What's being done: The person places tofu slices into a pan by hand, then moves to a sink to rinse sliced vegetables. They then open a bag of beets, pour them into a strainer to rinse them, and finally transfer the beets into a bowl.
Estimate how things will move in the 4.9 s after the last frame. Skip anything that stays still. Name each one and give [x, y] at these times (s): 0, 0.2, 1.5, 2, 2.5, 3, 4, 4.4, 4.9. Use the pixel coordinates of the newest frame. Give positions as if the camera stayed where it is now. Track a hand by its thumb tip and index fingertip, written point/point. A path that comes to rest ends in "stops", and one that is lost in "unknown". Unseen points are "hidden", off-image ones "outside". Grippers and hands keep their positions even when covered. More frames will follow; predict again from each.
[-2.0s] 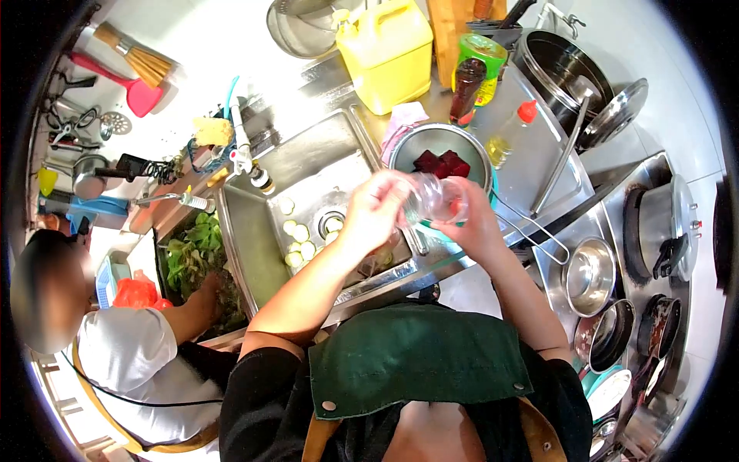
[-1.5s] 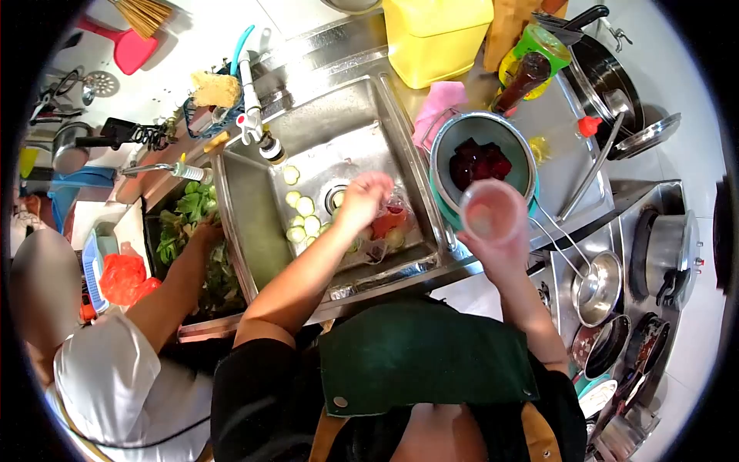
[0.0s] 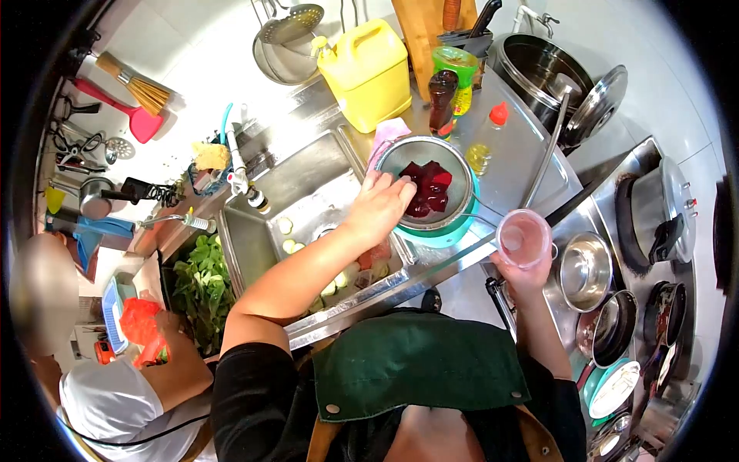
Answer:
stack of clear plastic cups: [523, 238] [500, 231] [441, 231] [463, 235] [526, 247] [435, 252] [382, 223] [400, 226] [407, 236]
small clear plastic cup: hidden hidden [348, 239] [350, 235] [387, 176] [395, 193] hidden hidden hidden
left hand: [398, 201]/[410, 188] [399, 195]/[406, 167] [360, 246]/[354, 232] [358, 242]/[349, 241] [386, 187]/[380, 161] [404, 214]/[384, 191] [356, 250]/[362, 250] [348, 241]/[345, 245] [337, 245]/[336, 238]
right hand: [491, 258]/[525, 213] [472, 251]/[503, 210] [409, 249]/[443, 216] [431, 253]/[459, 215] [487, 268]/[523, 222] [427, 278]/[442, 231] [356, 248]/[377, 203] [372, 253]/[397, 207] [381, 268]/[399, 218]

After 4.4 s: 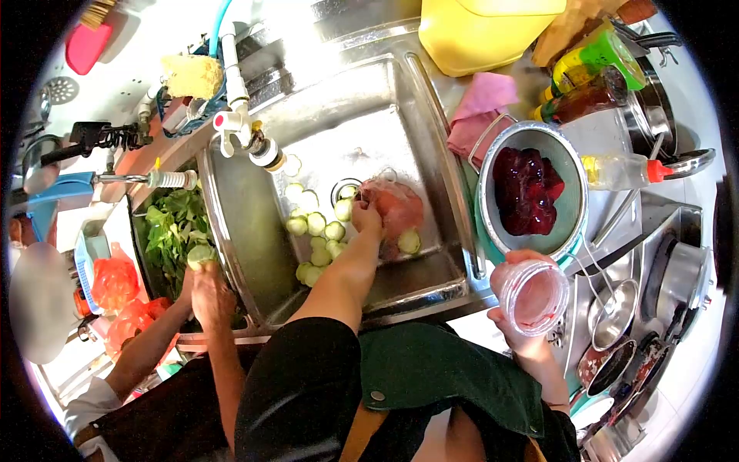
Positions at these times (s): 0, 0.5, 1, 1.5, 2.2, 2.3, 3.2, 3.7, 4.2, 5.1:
stack of clear plastic cups: [531, 295] [537, 313] [519, 312] [511, 307] [539, 321] [555, 333] [587, 355] [567, 349] [558, 354] [546, 361]
left hand: [378, 204]/[371, 206] [361, 205]/[361, 195] [356, 189]/[353, 191] [366, 194]/[360, 190] [344, 202]/[343, 197] [348, 197]/[346, 190] [380, 229]/[387, 222] [377, 251]/[371, 251] [378, 243]/[375, 237] [375, 255]/[384, 244]
right hand: [480, 320]/[529, 255] [487, 340]/[530, 277] [470, 348]/[513, 278] [461, 337]/[487, 277] [495, 356]/[525, 287] [509, 366]/[539, 296] [552, 381]/[580, 322] [529, 378]/[559, 313] [520, 380]/[552, 317] [508, 390]/[539, 325]

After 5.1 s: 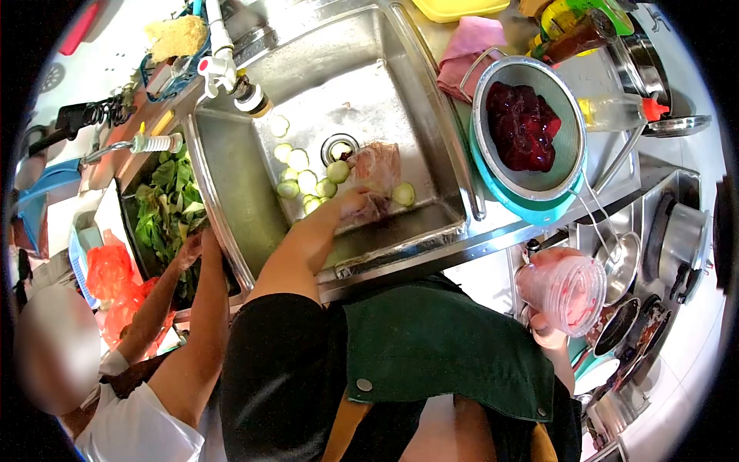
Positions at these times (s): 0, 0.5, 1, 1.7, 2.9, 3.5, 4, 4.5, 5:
stack of clear plastic cups: [566, 293] [599, 327] [625, 334] [515, 213] [492, 243] [499, 248] [504, 267] [562, 292] [582, 304]
small clear plastic cup: [367, 206] [347, 168] [556, 114] [496, 200] hidden hidden hidden hidden hidden
red-stained clear plastic bag: [376, 169] [379, 174] [379, 174] [379, 174] [379, 174] [379, 174] [388, 173] [436, 164] [439, 172]
dark red jelly-like chunk: hidden [391, 203] [391, 203] [391, 203] hidden hidden hidden [445, 158] [546, 145]
left hand: [369, 208]/[378, 197] [345, 169]/[354, 160] [557, 157]/[579, 110] [510, 209]/[520, 177] [399, 204]/[396, 203] [395, 209]/[393, 207] [378, 178]/[377, 178] [414, 113]/[416, 120] [542, 99]/[543, 113]
right hand: [528, 327]/[552, 255] [564, 371]/[592, 275] [598, 370]/[617, 286] [491, 248]/[532, 181] [478, 276]/[505, 215] [483, 283]/[509, 223] [485, 302]/[507, 231] [521, 328]/[549, 263] [545, 339]/[567, 271]

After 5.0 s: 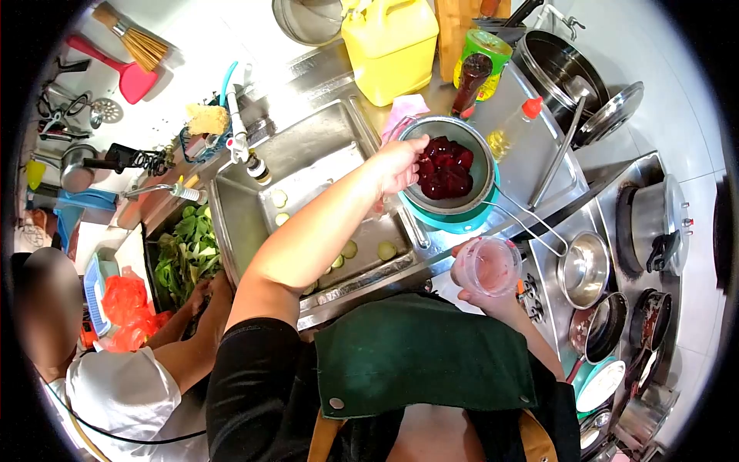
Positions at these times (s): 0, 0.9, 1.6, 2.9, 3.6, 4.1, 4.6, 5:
stack of clear plastic cups: [487, 267] [464, 266] [336, 221] [344, 214] [274, 449] outside hidden hidden
red-stained clear plastic bag: [376, 208] [363, 228] [296, 190] [328, 216] [273, 442] outside hidden hidden
left hand: [428, 139]/[437, 149] [373, 228]/[368, 215] [262, 180]/[262, 180] [332, 212]/[333, 207] [295, 446]/[255, 445] outside outside outside
right hand: [457, 298]/[467, 246] [437, 306]/[447, 261] [334, 245]/[340, 214] [345, 225]/[345, 196] [360, 295]/[343, 265] [318, 377]/[302, 364] [329, 351]/[327, 347] [241, 182]/[241, 165]

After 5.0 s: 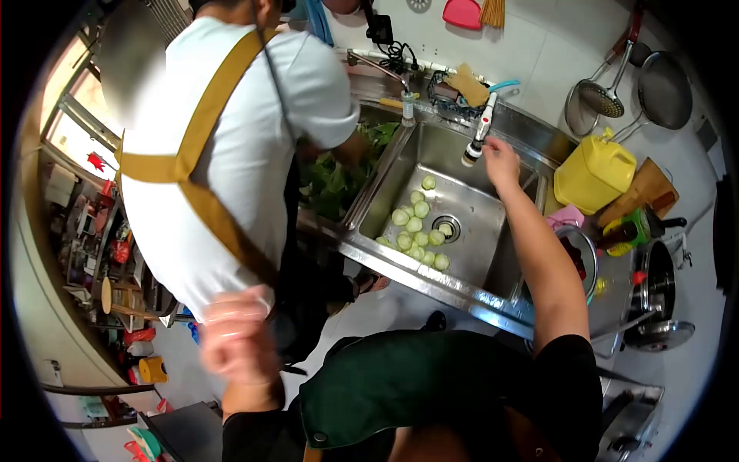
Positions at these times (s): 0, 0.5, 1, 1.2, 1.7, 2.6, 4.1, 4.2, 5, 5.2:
small yellow-handled knife: [391, 103] [391, 103] [391, 103] [391, 103] [385, 100] [383, 131] [578, 273] [572, 287] [591, 283] [584, 262]
left hand: [241, 333]/[253, 320] [442, 186]/[447, 181] [444, 161]/[453, 164] [405, 126]/[406, 127] [405, 109]/[399, 101] [375, 132]/[371, 124] [551, 266]/[548, 242] [549, 267]/[551, 245] [546, 269]/[548, 255] [546, 271]/[548, 255]
right hand: [482, 148]/[488, 141] [494, 135]/[493, 125] [451, 177]/[452, 175] [471, 196]/[472, 193] [489, 142]/[495, 124] [485, 233]/[490, 218] [581, 284]/[581, 279] [580, 294]/[578, 292] [606, 288]/[600, 285] [598, 273]/[593, 271]

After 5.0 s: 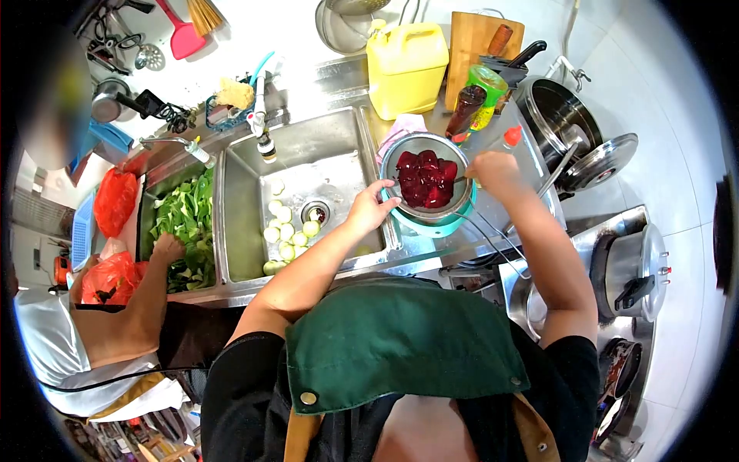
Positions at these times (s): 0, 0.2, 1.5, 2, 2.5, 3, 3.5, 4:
small yellow-handled knife: [461, 178] [433, 165] [422, 166] [432, 163] [453, 155] [459, 199] [460, 196] [456, 182]
right hand: [480, 173]/[472, 173] [455, 167]/[449, 169] [430, 178]/[430, 179] [451, 164]/[447, 164] [470, 158]/[462, 154] [470, 191]/[473, 195] [465, 199]/[468, 200] [463, 190]/[466, 190]

